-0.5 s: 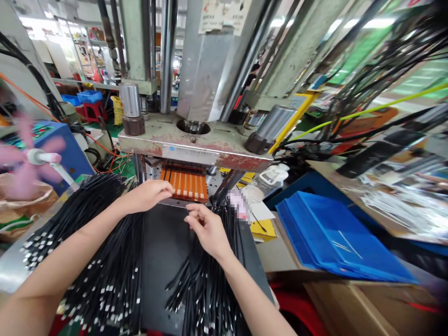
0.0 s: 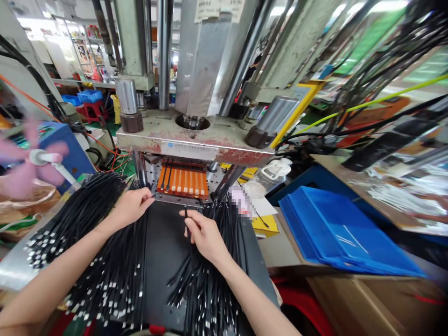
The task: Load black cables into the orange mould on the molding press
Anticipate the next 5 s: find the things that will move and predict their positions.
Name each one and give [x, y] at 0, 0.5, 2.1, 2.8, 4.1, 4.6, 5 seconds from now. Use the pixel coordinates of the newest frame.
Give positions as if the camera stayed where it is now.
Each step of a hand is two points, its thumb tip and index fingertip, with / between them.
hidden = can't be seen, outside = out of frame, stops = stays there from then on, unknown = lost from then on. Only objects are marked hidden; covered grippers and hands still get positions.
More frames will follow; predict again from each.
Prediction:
black cable: [189, 241] [195, 226] [180, 178] stops
black cable: [143, 238] [171, 238] [174, 182] [174, 178] stops
black cable: hidden hidden hidden hidden [190, 175] [191, 176] [186, 183]
black cable: hidden hidden hidden hidden [201, 161] [196, 172] [192, 182]
left hand: [154, 201]/[151, 204] [209, 198]/[202, 197] [185, 163]/[185, 162] [155, 189]/[154, 193] [193, 188]/[194, 184] [192, 181]/[194, 173] [195, 166]/[194, 161]
right hand: [186, 219]/[178, 215] [196, 196]/[194, 204] [180, 177]/[184, 176] [215, 220]/[219, 227] [191, 173]/[191, 177] [196, 174]/[194, 174] [196, 179]/[200, 180]

